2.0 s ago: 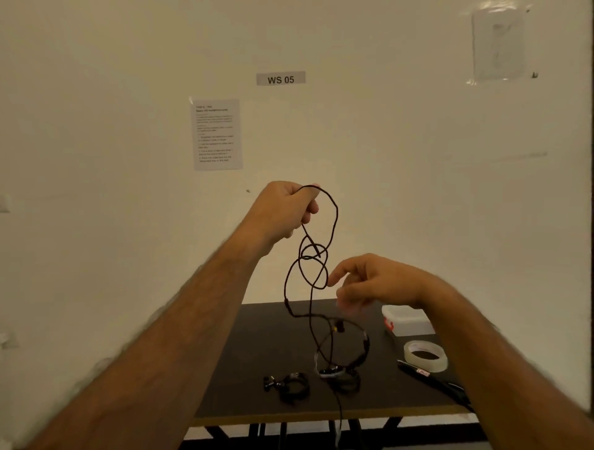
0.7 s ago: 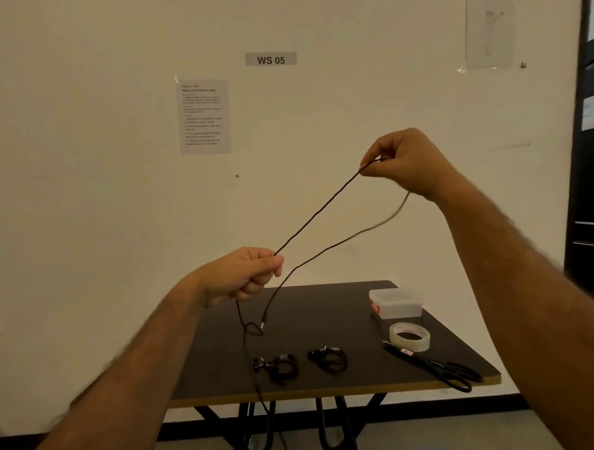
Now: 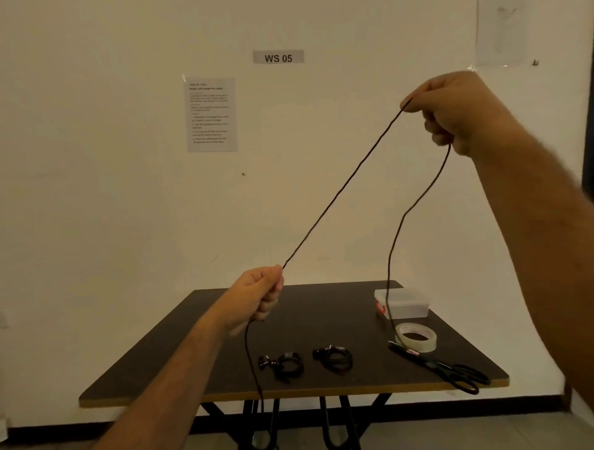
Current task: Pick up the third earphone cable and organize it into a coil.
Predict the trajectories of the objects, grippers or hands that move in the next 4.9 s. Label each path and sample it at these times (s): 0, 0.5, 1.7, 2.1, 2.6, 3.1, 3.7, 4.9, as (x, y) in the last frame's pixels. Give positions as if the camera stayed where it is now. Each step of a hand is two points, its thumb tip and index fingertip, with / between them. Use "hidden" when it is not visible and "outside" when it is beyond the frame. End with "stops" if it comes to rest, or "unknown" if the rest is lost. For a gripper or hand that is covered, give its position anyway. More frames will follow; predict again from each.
black earphone cable: (345, 185) (328, 184) (316, 261) (330, 241) (340, 296) (341, 305) (312, 318) (306, 370)
left hand: (280, 265)/(275, 292) (285, 333)/(281, 359) (288, 225)/(295, 223) (307, 260)/(320, 274) (331, 285)/(331, 309) (304, 308)/(307, 331) (312, 333)/(317, 364) (301, 355)/(311, 378)
right hand: (410, 110)/(406, 111) (361, 76)/(366, 83) (294, 201)/(293, 218) (348, 232)/(332, 230) (327, 306)/(319, 290) (342, 290)/(335, 279) (316, 291)/(315, 299) (314, 358)/(311, 365)

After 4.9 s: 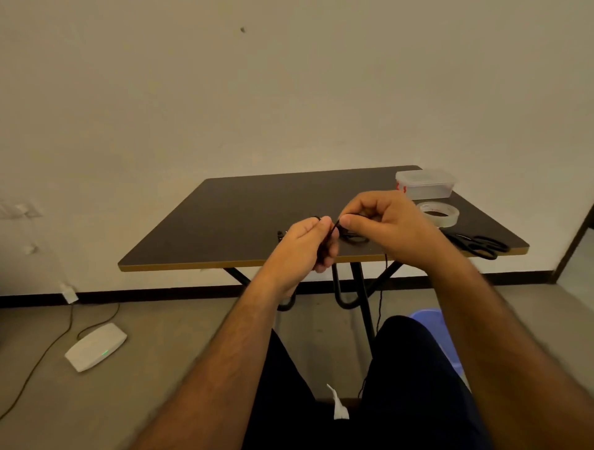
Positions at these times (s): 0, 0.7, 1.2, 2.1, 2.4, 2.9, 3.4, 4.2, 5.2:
black earphone cable: (332, 230) (340, 203) (324, 207) (357, 222) (344, 185) (353, 173) (363, 162) (353, 182) (367, 175)
left hand: (327, 218)/(337, 238) (341, 172)/(352, 197) (322, 142)/(341, 157) (362, 192)/(368, 222) (346, 157)/(359, 177) (345, 129)/(357, 157) (364, 125)/(372, 155) (351, 144)/(362, 167) (371, 147)/(379, 167)
right hand: (341, 218)/(338, 224) (332, 216)/(329, 226) (329, 227)/(324, 241) (356, 180)/(354, 183) (340, 208)/(337, 216) (362, 172)/(358, 186) (363, 141)/(356, 159) (362, 192)/(362, 202) (367, 146)/(358, 152)

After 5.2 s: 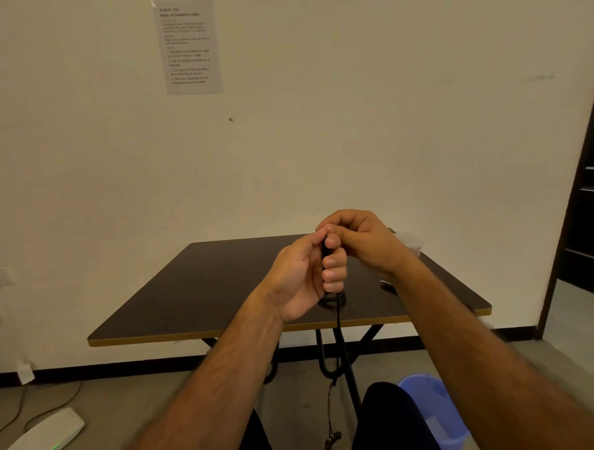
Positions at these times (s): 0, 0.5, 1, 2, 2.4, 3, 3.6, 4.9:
black earphone cable: (326, 252) (313, 244) (312, 264) (306, 257) (300, 257) (330, 265) (333, 263) (326, 256)
left hand: (327, 230)/(332, 248) (307, 209)/(319, 223) (312, 223)/(328, 240) (305, 224)/(323, 236) (296, 219)/(313, 235) (331, 239)/(337, 275) (341, 229)/(333, 253) (337, 244)/(331, 278)
right hand: (325, 227)/(318, 232) (313, 271)/(309, 282) (331, 286)/(324, 288) (322, 297)/(326, 304) (321, 295)/(320, 300) (336, 250)/(329, 239) (337, 232)/(329, 242) (337, 268)/(337, 274)

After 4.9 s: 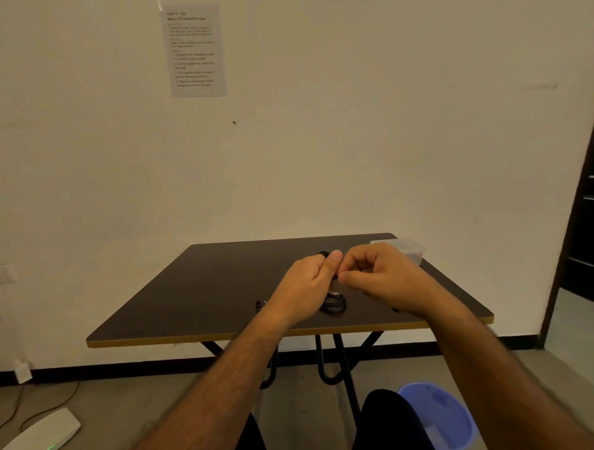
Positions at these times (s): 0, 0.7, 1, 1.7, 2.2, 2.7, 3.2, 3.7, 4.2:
black earphone cable: (329, 262) (338, 281) (340, 285) (348, 278) (327, 261) (341, 279) (333, 285) (329, 283) (306, 270)
left hand: (339, 250)/(333, 284) (364, 291)/(358, 308) (362, 293)/(356, 313) (366, 280)/(368, 304) (338, 256)/(335, 288) (348, 262)/(352, 303) (341, 265)/(339, 298) (337, 265)/(334, 288) (314, 242)/(312, 264)
right hand: (339, 274)/(339, 280) (341, 265)/(349, 293) (347, 285)/(358, 302) (347, 251)/(349, 264) (328, 266)/(327, 284) (338, 241)/(343, 247) (340, 235)/(345, 244) (340, 247)/(342, 250) (323, 258)/(314, 276)

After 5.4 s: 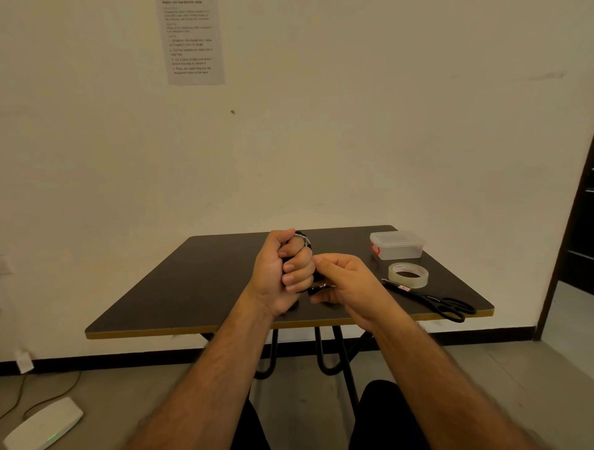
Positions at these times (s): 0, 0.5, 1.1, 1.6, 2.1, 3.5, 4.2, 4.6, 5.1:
black earphone cable: (303, 251) (306, 249) (301, 251) (302, 252) (297, 258) (274, 252) (296, 257) (297, 270) (299, 271)
left hand: (295, 232)/(285, 257) (297, 229)/(292, 257) (290, 220)/(286, 258) (295, 226)/(282, 256) (283, 218)/(280, 254) (253, 231)/(267, 246) (289, 250)/(288, 258) (289, 265)/(283, 261) (290, 263)/(288, 268)
right hand: (314, 257)/(296, 271) (314, 252)/(306, 269) (312, 257)/(302, 263) (311, 255)/(296, 252) (306, 252)/(299, 261) (280, 254)/(278, 257) (303, 255)/(303, 257) (306, 265)/(307, 268) (307, 260)/(311, 265)

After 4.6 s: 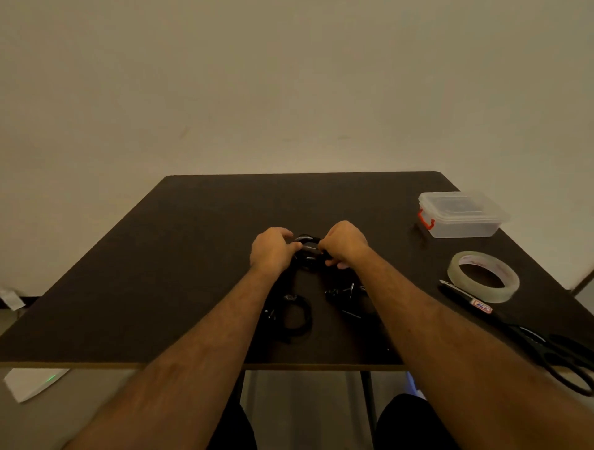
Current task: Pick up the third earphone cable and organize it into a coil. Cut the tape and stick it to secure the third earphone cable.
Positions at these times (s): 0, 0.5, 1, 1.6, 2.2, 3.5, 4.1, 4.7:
black scissors: (515, 330) (515, 330) (515, 330) (515, 330) (506, 327) (513, 340) (505, 261) (473, 255)
left hand: (298, 242)/(289, 234) (299, 239)/(296, 244) (294, 227)/(291, 241) (405, 237)/(400, 237) (445, 278)/(446, 272) (461, 279)/(460, 279) (463, 280)/(459, 280) (453, 277)/(455, 281)
right hand: (322, 244)/(324, 248) (325, 236)/(330, 241) (337, 231)/(338, 236) (485, 269)/(486, 269) (547, 349)/(539, 328) (560, 371)/(534, 338) (525, 298)/(533, 260) (496, 290)/(499, 263)

